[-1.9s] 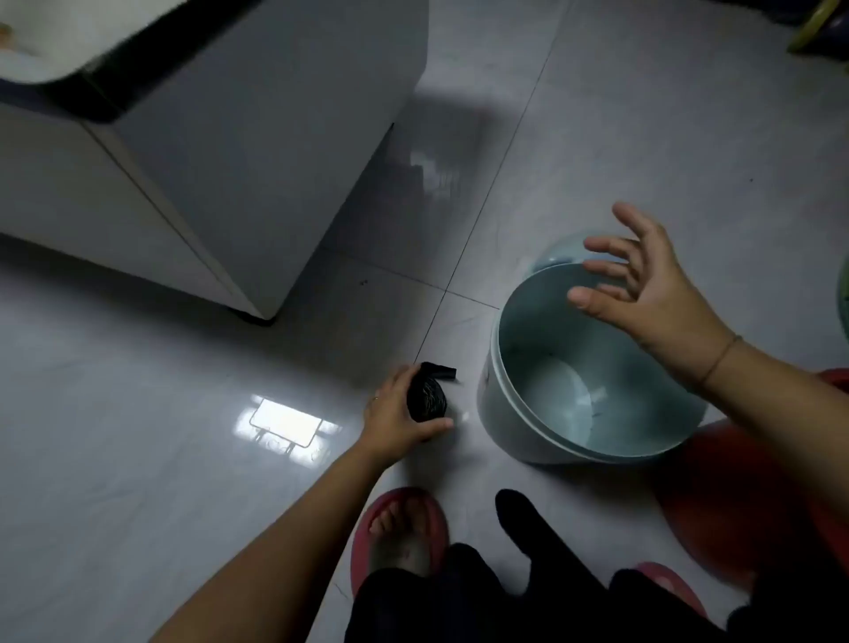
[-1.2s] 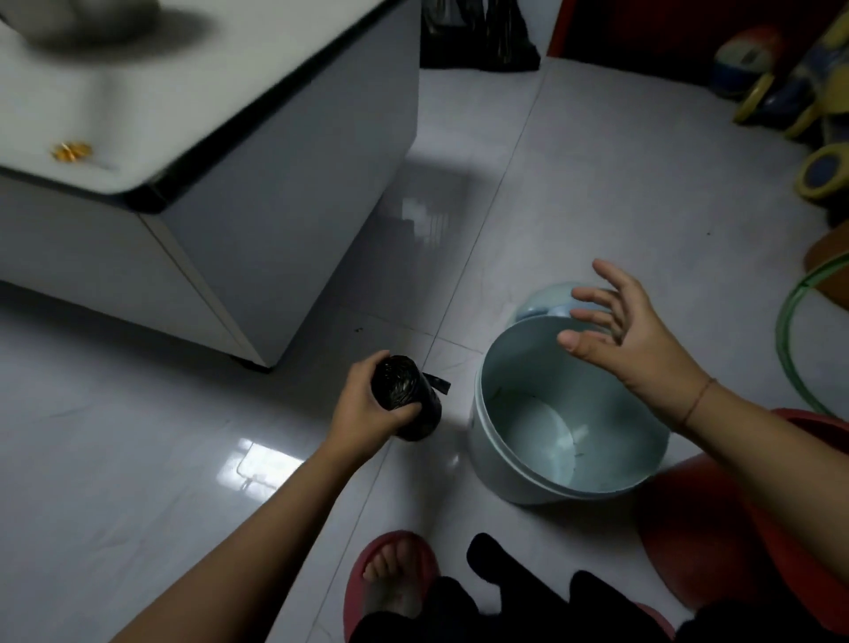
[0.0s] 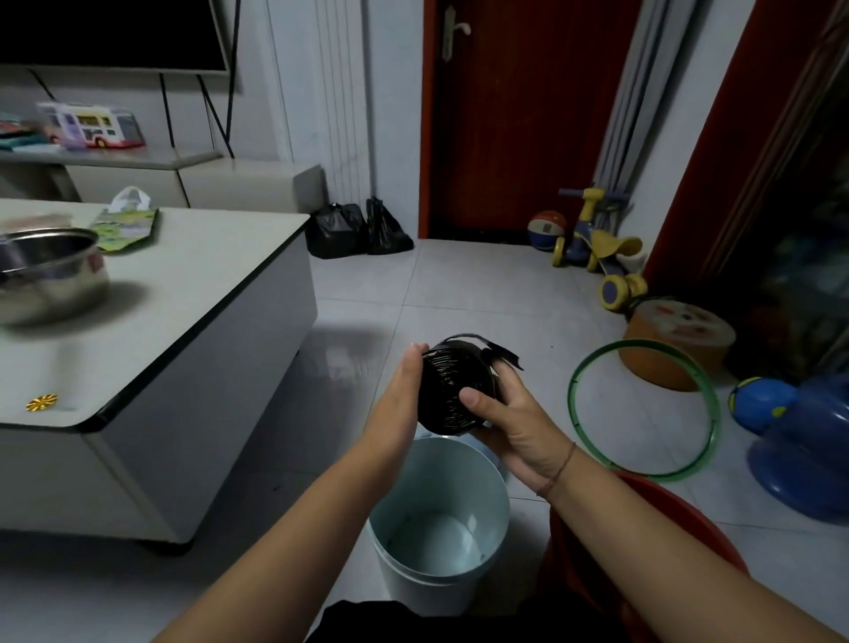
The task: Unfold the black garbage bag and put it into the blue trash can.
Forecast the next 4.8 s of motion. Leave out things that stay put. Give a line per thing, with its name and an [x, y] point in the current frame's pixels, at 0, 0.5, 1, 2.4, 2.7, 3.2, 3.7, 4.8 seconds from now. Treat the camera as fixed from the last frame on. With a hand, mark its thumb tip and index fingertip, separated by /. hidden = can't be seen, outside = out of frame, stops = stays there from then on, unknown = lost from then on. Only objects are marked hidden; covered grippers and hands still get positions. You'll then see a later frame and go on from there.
roll of black garbage bags: [454, 386] [435, 387] [456, 391] [432, 406] [427, 409] [435, 411] [419, 405] [426, 411]
left hand: [416, 342]/[437, 340] [464, 392]/[414, 351] [435, 373]/[419, 341] [398, 368]/[450, 378] [400, 365]/[435, 375] [406, 369]/[438, 377] [403, 368]/[410, 373] [403, 370]/[430, 379]
right hand: [456, 396]/[456, 356] [435, 385]/[432, 360] [434, 366]/[435, 367] [469, 354]/[466, 367] [444, 363]/[438, 368] [459, 368]/[453, 369] [403, 400]/[407, 379] [453, 377]/[441, 377]

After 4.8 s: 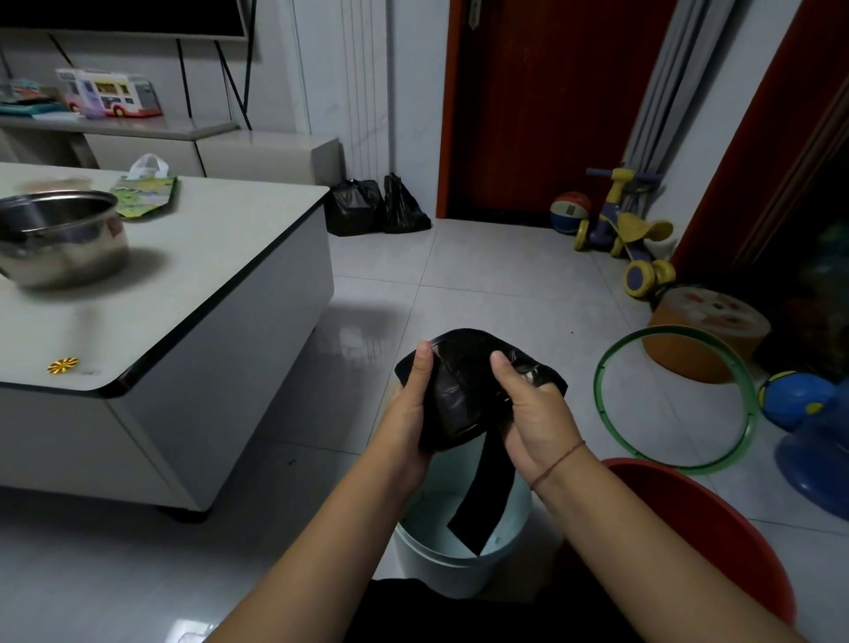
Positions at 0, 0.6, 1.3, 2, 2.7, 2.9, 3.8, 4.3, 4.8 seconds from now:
roll of black garbage bags: [455, 390] [453, 386] [445, 381] [434, 381] [448, 386] [451, 387] [452, 389] [450, 390] [447, 394]
black garbage bag: [494, 471] [506, 469] [461, 453] [500, 478] [501, 481] [507, 484] [493, 478] [505, 473] [498, 465]
left hand: [434, 346]/[458, 357] [436, 343]/[458, 357] [427, 339]/[422, 349] [440, 349]/[431, 355] [437, 346]/[441, 354] [433, 345]/[451, 355] [430, 345]/[456, 356] [433, 344]/[464, 357] [438, 348]/[475, 361]
right hand: [486, 355]/[472, 355] [466, 360]/[461, 356] [462, 357]/[443, 379] [420, 399]/[420, 376] [473, 352]/[454, 367] [490, 349]/[464, 352] [500, 350]/[468, 353] [489, 351]/[467, 352] [476, 356]/[458, 359]

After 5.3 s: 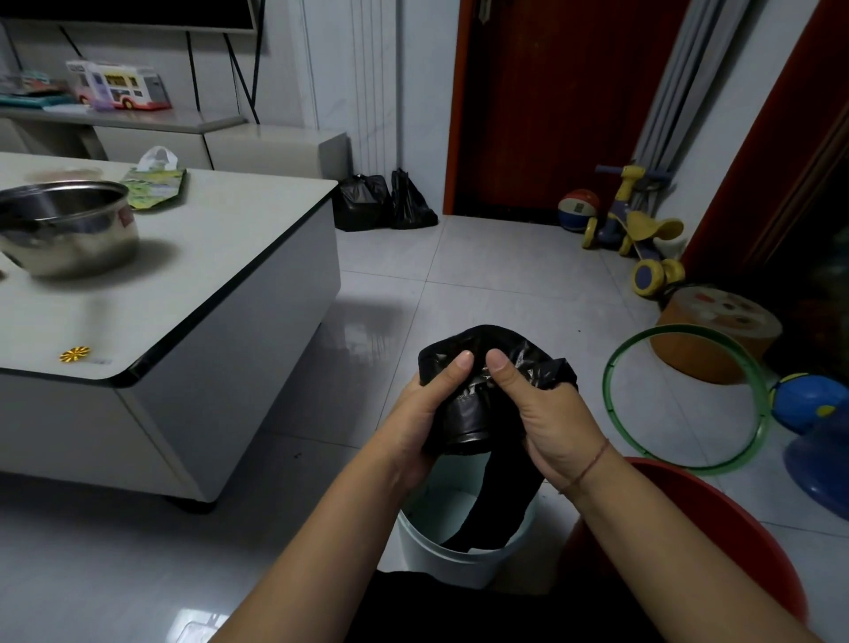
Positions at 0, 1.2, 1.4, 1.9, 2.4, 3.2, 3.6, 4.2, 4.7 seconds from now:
roll of black garbage bags: [459, 402] [460, 406] [468, 407] [470, 411] [471, 411] [447, 385] [354, 412] [327, 501] [336, 515]
black garbage bag: [509, 457] [507, 459] [510, 456] [523, 445] [523, 447] [521, 443] [478, 436] [434, 446] [428, 451]
left hand: [478, 359]/[488, 359] [493, 365]/[474, 360] [503, 356]/[490, 359] [497, 354]/[489, 361] [493, 354]/[494, 366] [451, 351]/[424, 341] [357, 394]/[326, 379] [345, 497]/[306, 479] [364, 521]/[321, 504]
right hand: [488, 351]/[469, 348] [501, 343]/[476, 344] [506, 339]/[493, 348] [508, 334]/[501, 344] [520, 331]/[492, 336] [518, 329]/[515, 336] [471, 356]/[468, 361] [441, 398]/[439, 401] [436, 405]/[432, 409]

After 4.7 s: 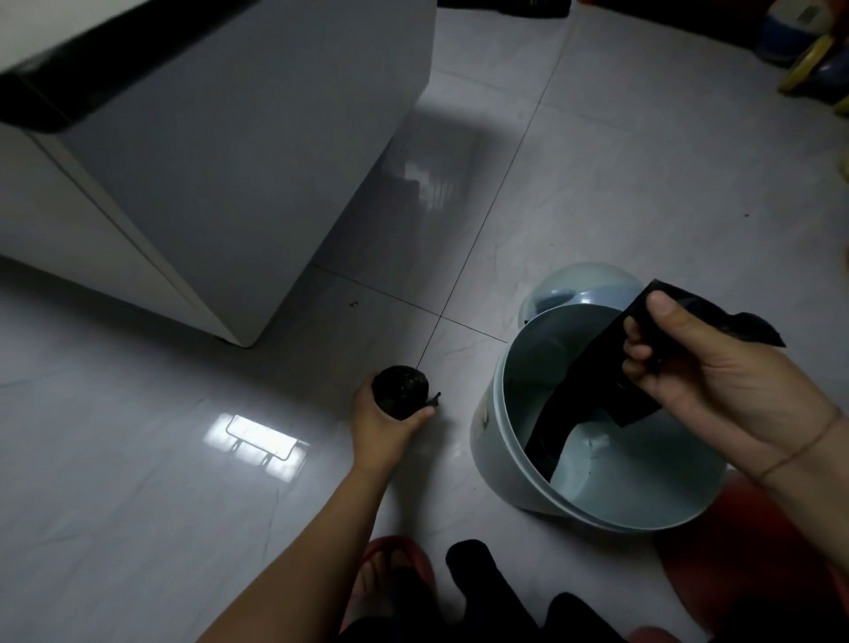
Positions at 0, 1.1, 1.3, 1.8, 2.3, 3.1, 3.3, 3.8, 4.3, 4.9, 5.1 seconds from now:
black garbage bag: [610, 378] outside outside outside outside outside outside outside outside outside outside
left hand: [436, 410]/[382, 374] outside outside outside outside outside outside outside outside outside outside

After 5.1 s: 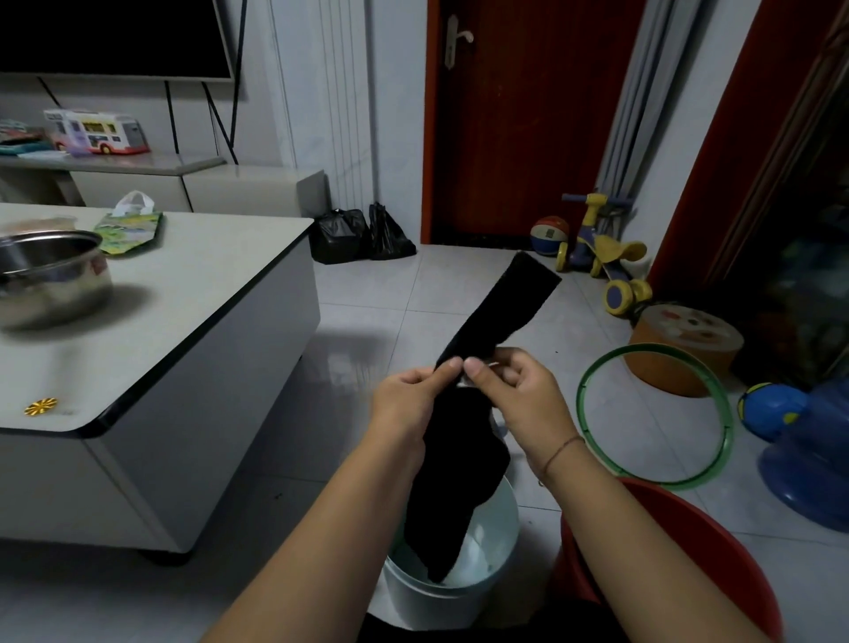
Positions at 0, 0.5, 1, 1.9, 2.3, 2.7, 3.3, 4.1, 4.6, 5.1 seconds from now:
black garbage bag: [462, 437] [481, 456] [469, 438] [459, 415] [450, 414] [461, 420] [492, 429] [453, 455] [460, 445] [459, 444]
left hand: [465, 361]/[459, 378] [470, 363]/[478, 370] [463, 355]/[477, 361] [378, 336]/[390, 344] [340, 337]/[355, 346] [337, 328]/[351, 339] [488, 386]/[493, 398] [459, 370]/[470, 383] [467, 370]/[468, 380] [458, 364]/[470, 375]
right hand: [465, 359]/[469, 356] [493, 337]/[482, 359] [484, 354]/[475, 366] [483, 377]/[523, 354] [508, 365]/[512, 372] [535, 339]/[515, 360] [550, 327]/[523, 337] [448, 397]/[457, 376] [463, 379]/[467, 385] [484, 367]/[477, 385]

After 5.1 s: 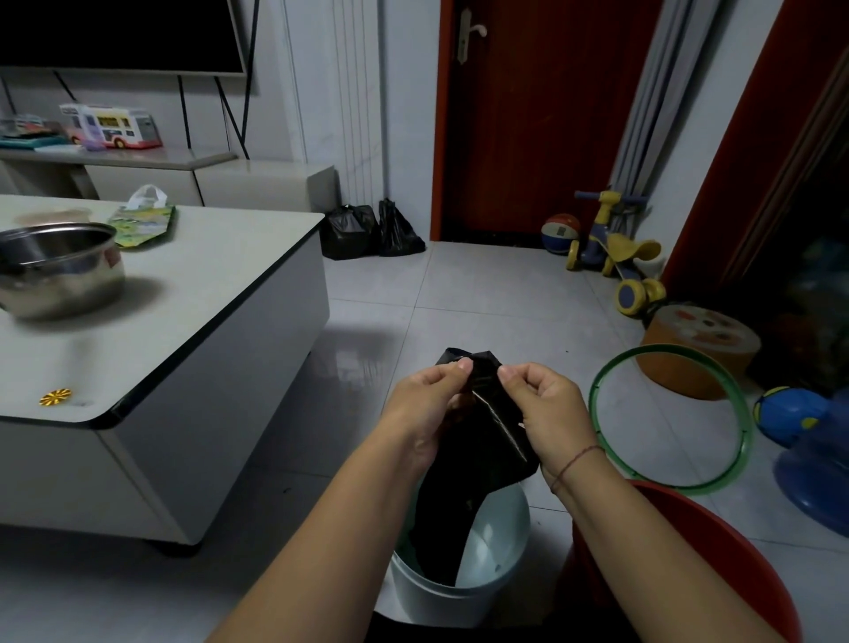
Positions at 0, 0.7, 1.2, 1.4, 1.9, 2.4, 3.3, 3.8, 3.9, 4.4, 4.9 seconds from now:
black garbage bag: [472, 444] [477, 378] [473, 437] [474, 401] [475, 414] [480, 424] [479, 447] [480, 437] [480, 440] [473, 450] [484, 419]
left hand: [473, 362]/[484, 374] [433, 352]/[444, 353] [461, 360]/[479, 380] [432, 369]/[434, 372] [413, 359]/[424, 371] [360, 368]/[370, 380] [425, 409]/[397, 404] [400, 365]/[411, 394] [434, 352]/[438, 398] [434, 389]/[427, 392] [406, 338]/[417, 375]
right hand: [499, 366]/[492, 384] [536, 363]/[520, 374] [499, 363]/[483, 382] [531, 360]/[497, 375] [557, 374]/[526, 385] [606, 387]/[586, 402] [538, 406]/[543, 400] [540, 374]/[527, 379] [522, 380]/[508, 383] [496, 426]/[500, 412] [560, 374]/[547, 385]

